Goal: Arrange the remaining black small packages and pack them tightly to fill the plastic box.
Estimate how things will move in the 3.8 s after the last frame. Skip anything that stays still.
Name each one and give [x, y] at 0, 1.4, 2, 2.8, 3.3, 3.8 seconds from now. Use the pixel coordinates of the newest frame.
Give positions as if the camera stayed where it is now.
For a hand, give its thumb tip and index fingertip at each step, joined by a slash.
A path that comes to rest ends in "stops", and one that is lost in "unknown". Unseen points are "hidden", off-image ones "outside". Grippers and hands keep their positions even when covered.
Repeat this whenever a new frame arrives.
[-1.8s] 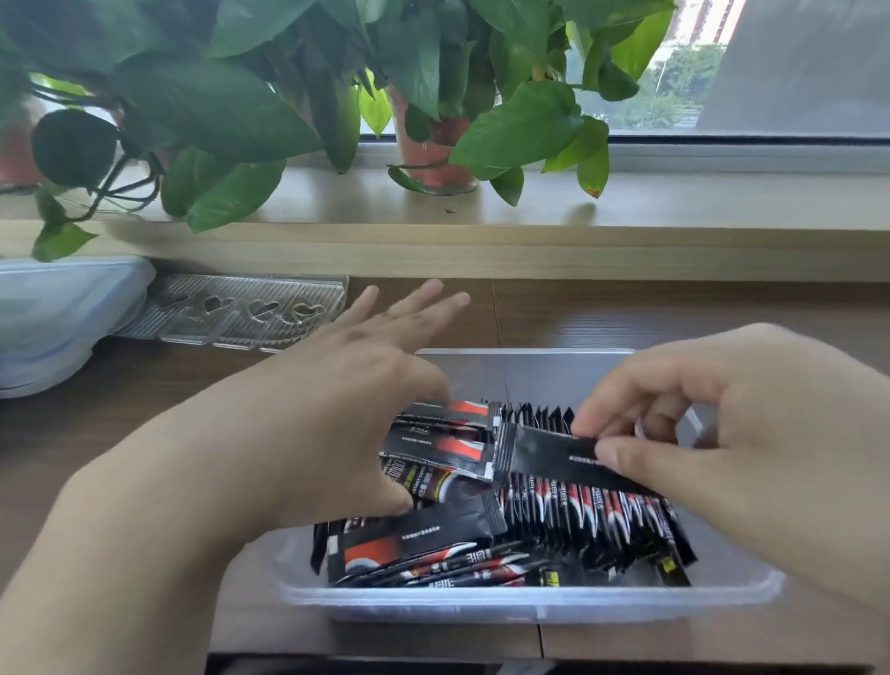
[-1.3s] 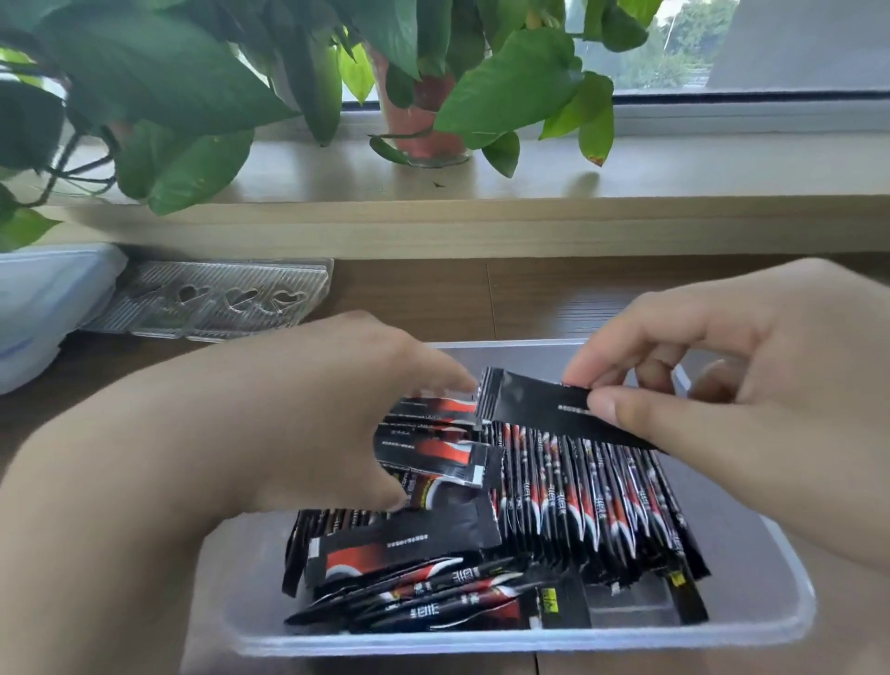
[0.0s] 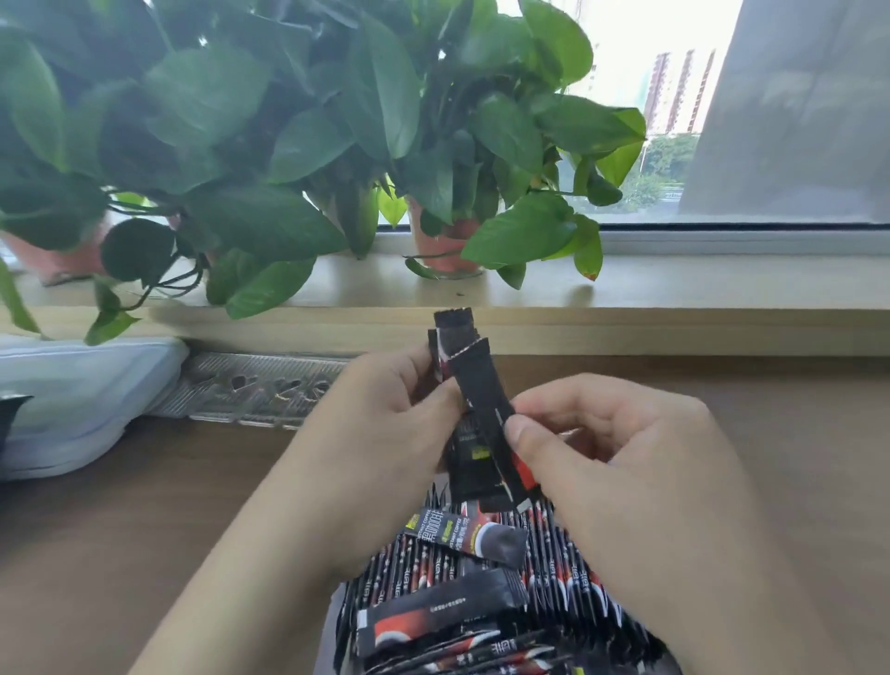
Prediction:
bunch of black sachets: [463, 418] [438, 451] [426, 401] [450, 402] [419, 406] [445, 431]
left hand: [476, 370]/[509, 391] [521, 431]/[532, 443] [489, 353]/[514, 387] [531, 353]/[506, 417] [452, 337]/[475, 390] [461, 381]/[470, 325]
right hand: [506, 420]/[503, 419] [428, 511]/[388, 306] [415, 466]/[414, 428] unknown

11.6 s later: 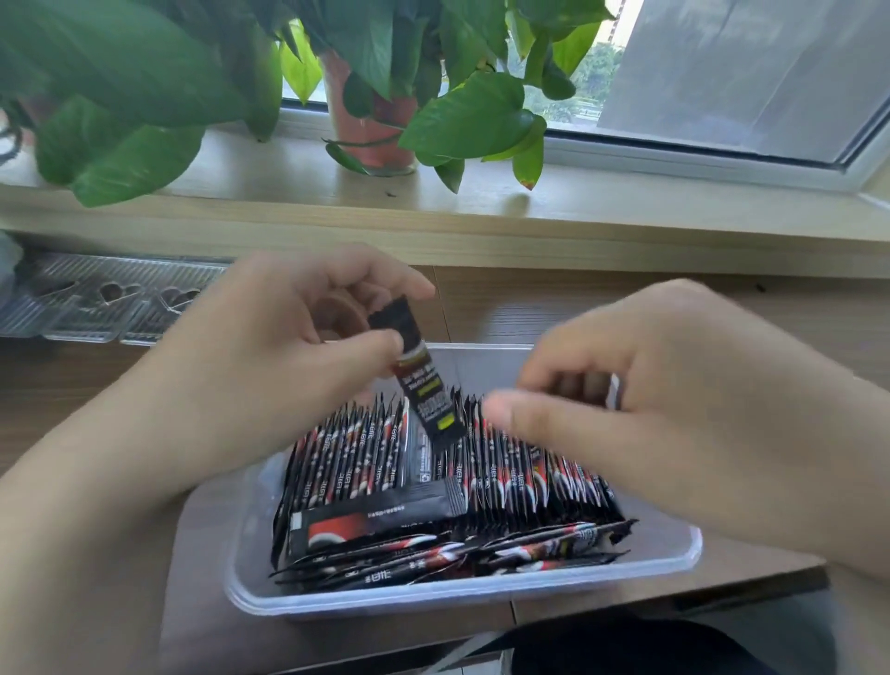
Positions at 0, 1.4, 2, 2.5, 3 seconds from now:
black sachet with red cup print: [377, 516] [365, 554] [367, 552] [383, 559] [389, 571]
left hand: [407, 349]/[438, 294] [377, 484]/[390, 488] [389, 507]/[377, 486] [373, 521]/[394, 523] [376, 540]/[424, 515]
right hand: [458, 410]/[500, 435] [394, 537]/[391, 546] [372, 523]/[406, 528] [541, 356]/[537, 369] [448, 453]/[358, 447]

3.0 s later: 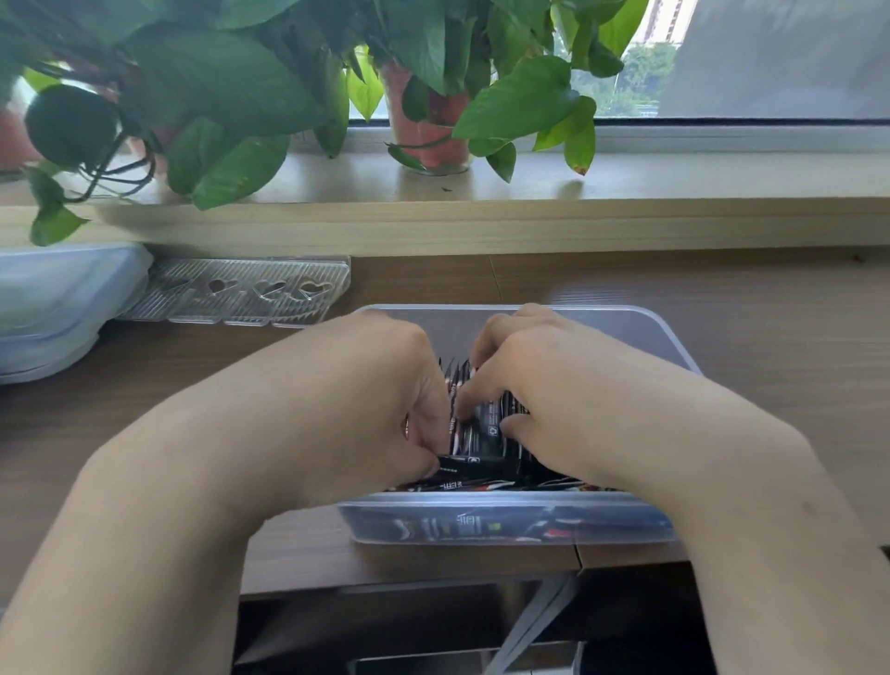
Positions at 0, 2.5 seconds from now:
black sachet with red cup print: [456, 470] [479, 476]
left hand: [442, 468]/[487, 444] [452, 473]/[471, 478]
right hand: [508, 404]/[424, 397] [553, 452]/[544, 438]

